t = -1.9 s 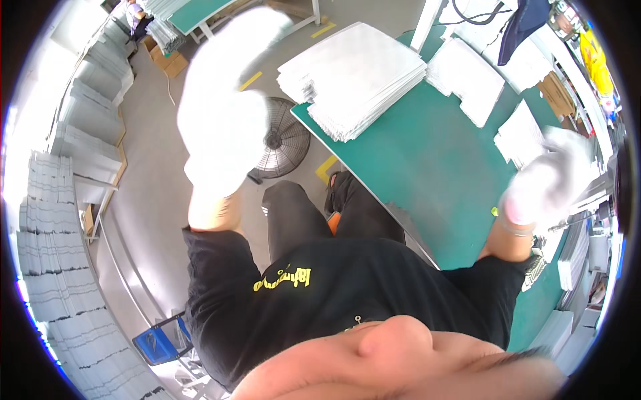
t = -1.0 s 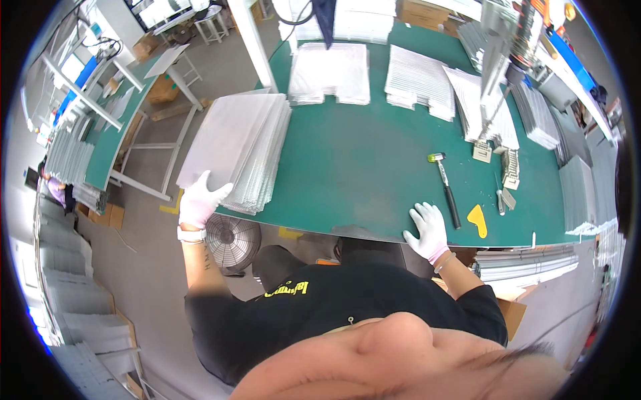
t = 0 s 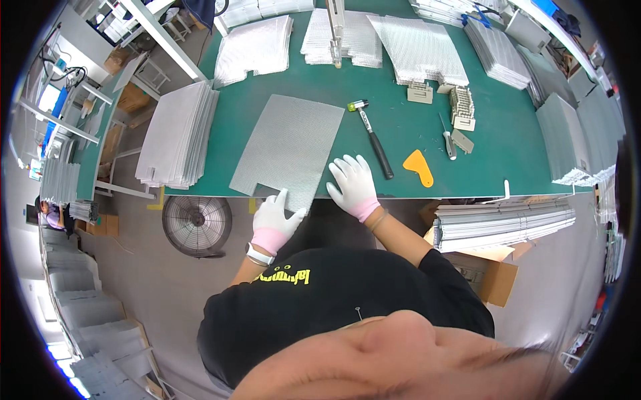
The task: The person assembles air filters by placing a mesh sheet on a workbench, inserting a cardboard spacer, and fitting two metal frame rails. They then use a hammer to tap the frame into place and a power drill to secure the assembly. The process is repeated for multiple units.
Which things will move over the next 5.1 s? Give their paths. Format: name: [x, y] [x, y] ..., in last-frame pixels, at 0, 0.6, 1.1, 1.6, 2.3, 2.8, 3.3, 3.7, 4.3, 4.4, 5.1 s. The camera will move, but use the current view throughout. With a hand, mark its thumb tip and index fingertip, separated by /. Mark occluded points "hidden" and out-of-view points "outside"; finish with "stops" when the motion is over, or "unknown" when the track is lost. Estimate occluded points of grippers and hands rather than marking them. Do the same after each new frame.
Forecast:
silver notched mesh sheet: [253, 48] [253, 48] [256, 47] [257, 31] [287, 129] [291, 140] [291, 141] [291, 141] [295, 134] stops
coarse silver mesh sheet: [423, 50] [423, 50] [423, 50] [423, 50] [423, 50] [423, 50] [423, 50] [423, 50] [391, 28] [387, 25] [356, 18]
left hand: [303, 213]/[282, 191] [283, 136]/[279, 128] [241, 64]/[223, 63] [216, 37]/[221, 34] [269, 166]/[249, 144] [271, 169]/[252, 148] [272, 170]/[252, 148] [270, 169]/[254, 142] unknown
right hand: [331, 184]/[334, 165] [337, 178]/[333, 158] [336, 176]/[332, 156] [335, 173]/[331, 153] [331, 160]/[355, 124] [327, 164]/[342, 133] [329, 165]/[339, 139] [328, 162]/[339, 144] [387, 54]/[395, 48] [387, 55]/[396, 49] [367, 53]/[377, 49]

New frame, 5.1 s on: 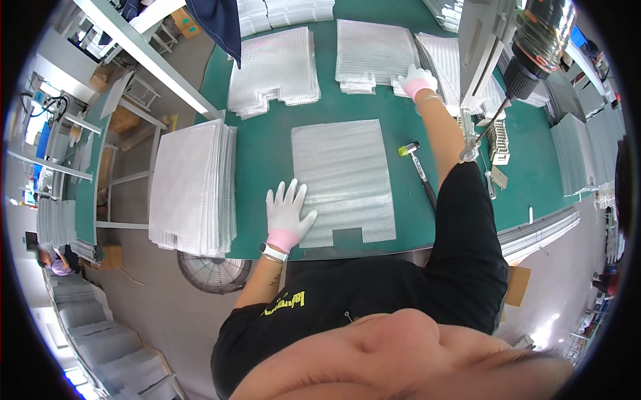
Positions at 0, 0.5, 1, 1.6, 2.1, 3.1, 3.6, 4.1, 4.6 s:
corrugated silver mesh sheet: [376, 55] [378, 32] [377, 63] [372, 63] [372, 64] [377, 62] [372, 56] [373, 54] [383, 49]
right hand: [403, 75]/[411, 70] [412, 31]/[423, 22] [397, 78]/[417, 62] [376, 91]/[388, 64] [356, 104]/[344, 85] [361, 92]/[354, 88] [388, 25]/[385, 21] [378, 47]/[376, 43] [377, 50]/[373, 37]

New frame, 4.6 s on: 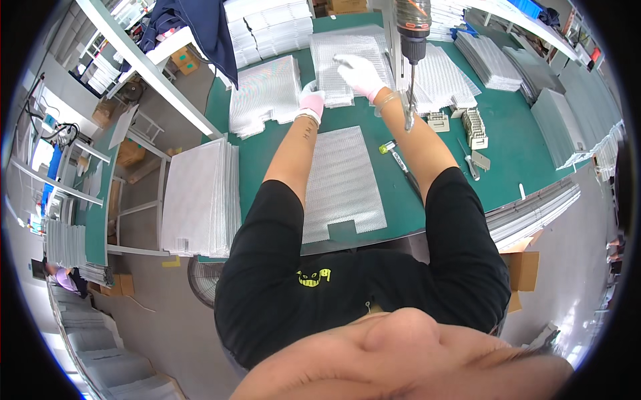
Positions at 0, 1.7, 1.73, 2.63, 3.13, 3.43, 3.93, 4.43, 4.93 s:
corrugated silver mesh sheet: [349, 64] [330, 182] stops
dark blue jacket: [200, 30] hidden hidden hidden [226, 69] [223, 53] [218, 25] [228, 44] [107, 57]
left hand: [325, 91]/[319, 82] [311, 208]/[292, 183] [312, 207]/[293, 183] [312, 207]/[300, 191] [230, 62]/[218, 60] [156, 20]/[144, 19] outside [220, 48]/[246, 6] [125, 3]/[107, 10]
right hand: [343, 66]/[338, 55] [373, 196]/[379, 170] [372, 195]/[378, 170] [371, 200]/[374, 182] [373, 200]/[376, 180] [372, 201]/[374, 181] stops

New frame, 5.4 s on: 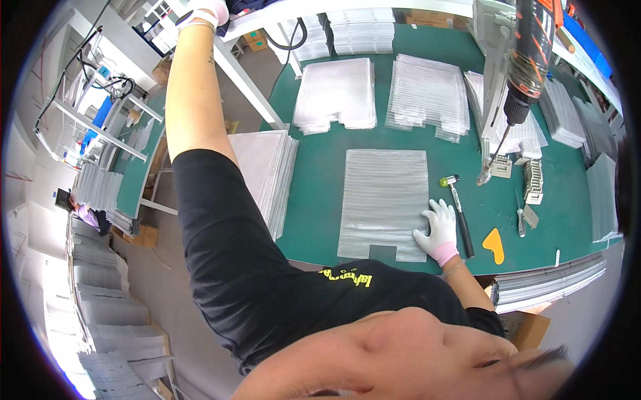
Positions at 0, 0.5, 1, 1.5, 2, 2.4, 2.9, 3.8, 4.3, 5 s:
silver notched mesh sheet: [335, 93] [335, 93] [335, 93] [335, 93] [343, 95] [339, 80] [314, 67] [384, 234] [386, 210] [390, 205]
dark blue jacket: [238, 7] [232, 20] [232, 20] [232, 20] [232, 20] [232, 20] [232, 20] hidden hidden hidden
left hand: [217, 9]/[214, 4] [212, 32]/[214, 17] [276, 35]/[272, 30] [338, 111]/[322, 109] [317, 110]/[311, 111] [315, 96]/[305, 98] [308, 75]/[310, 88] [345, 231]/[317, 200] [342, 226]/[341, 205] [361, 222]/[346, 200]

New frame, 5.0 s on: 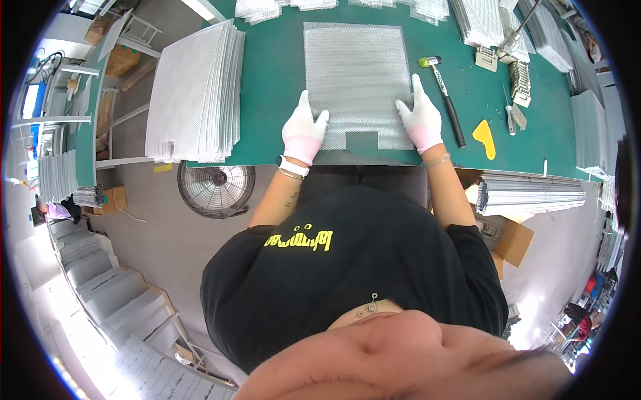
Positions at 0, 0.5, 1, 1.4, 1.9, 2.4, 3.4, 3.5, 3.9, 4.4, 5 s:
coarse silver mesh sheet: [491, 24] [491, 24] [491, 24] [484, 13] [417, 39] [363, 78] [359, 87] [357, 87] [355, 115] stops
gray rectangular latch: [486, 59] [486, 59] [486, 59] [486, 59] [486, 59] [486, 59] [486, 59] [486, 59] [482, 53] [387, 185] [366, 181]
left hand: [326, 112]/[304, 90] [325, 114]/[299, 92] [320, 112]/[318, 89] [320, 108]/[316, 90] [374, 116]/[360, 78] [329, 113]/[302, 86] [328, 115]/[313, 83] [325, 115]/[319, 82] [329, 150]/[320, 118] [340, 183]/[350, 177] [343, 173]/[350, 172]
right hand: [398, 102]/[417, 73] [398, 103]/[408, 83] [470, 23]/[489, 18] [492, 23]/[512, 30] [406, 98]/[461, 64] [409, 118]/[433, 78] [415, 98]/[419, 88] [457, 64]/[464, 58] [483, 60]/[487, 58] [394, 193]/[395, 181] [369, 179]/[363, 174]

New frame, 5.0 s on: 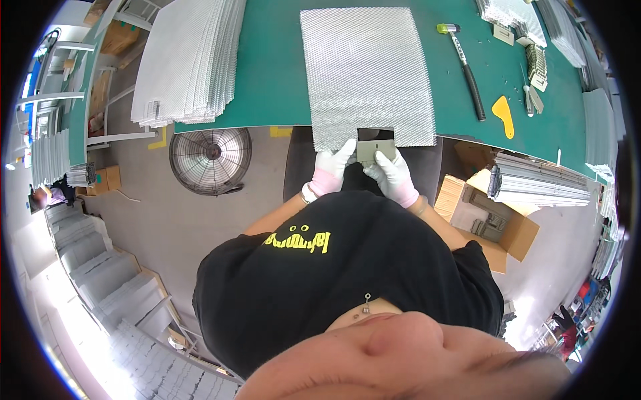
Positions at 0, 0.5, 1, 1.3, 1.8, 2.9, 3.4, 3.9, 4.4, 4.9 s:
coarse silver mesh sheet: [368, 79] [364, 77] [362, 75] [365, 68] [371, 92] [382, 83] [369, 46] stops
gray rectangular latch: [376, 152] [368, 155] [370, 145] [385, 134] [406, 150] [388, 143] [372, 119] [356, 96] stops
long metal frame rail: hidden hidden hidden hidden hidden hidden [547, 178] [451, 137] [481, 180] [420, 162]
left hand: [350, 142]/[357, 143] [359, 147]/[364, 153] [354, 142]/[369, 144] [375, 147]/[385, 146] [401, 133]/[415, 107] [388, 130]/[409, 105] [375, 128]/[390, 99] [366, 118]/[393, 115] [311, 107]/[330, 134] [373, 149]/[377, 139]
right hand: [378, 151]/[371, 146] [396, 140]/[389, 145] [390, 142]/[384, 143] [376, 137]/[361, 138] [408, 140]/[400, 138] [444, 161]/[443, 158] [489, 173]/[493, 172] [422, 192]/[406, 172] [552, 123]/[543, 121] [425, 79]/[416, 80]

